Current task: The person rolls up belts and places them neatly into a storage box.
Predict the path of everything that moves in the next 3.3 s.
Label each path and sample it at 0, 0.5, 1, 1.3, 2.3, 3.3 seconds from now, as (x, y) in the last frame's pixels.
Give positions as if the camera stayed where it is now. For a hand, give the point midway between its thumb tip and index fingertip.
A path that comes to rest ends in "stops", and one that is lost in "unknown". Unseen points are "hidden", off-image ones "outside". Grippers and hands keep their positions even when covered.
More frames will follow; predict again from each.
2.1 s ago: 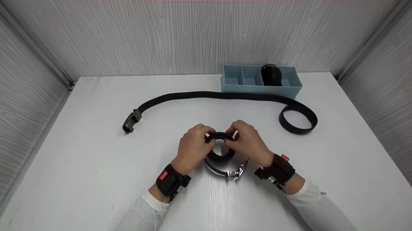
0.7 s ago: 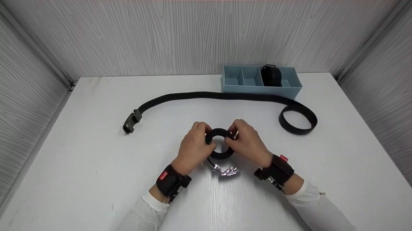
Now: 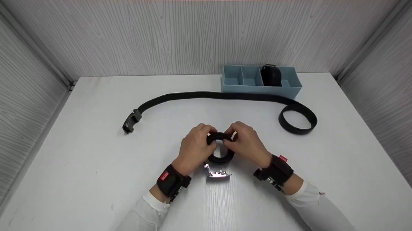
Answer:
black belt with silver buckle: (220, 150) (219, 149) (219, 150) (219, 146) (220, 143) (220, 138)
left hand: (213, 135) (211, 135) (212, 136) (211, 134) (209, 134) (211, 126)
right hand: (223, 136) (223, 134) (223, 137) (226, 133) (226, 131) (219, 125)

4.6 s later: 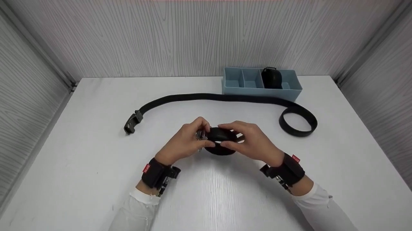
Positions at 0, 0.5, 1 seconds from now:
black belt with silver buckle: (220, 140) (221, 140) (273, 85)
left hand: (209, 135) (213, 133) (201, 115)
right hand: (217, 133) (218, 134) (275, 78)

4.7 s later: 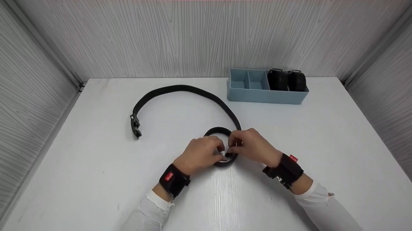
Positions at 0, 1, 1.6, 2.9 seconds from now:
left hand: (222, 152) (213, 139) (213, 146) (215, 153)

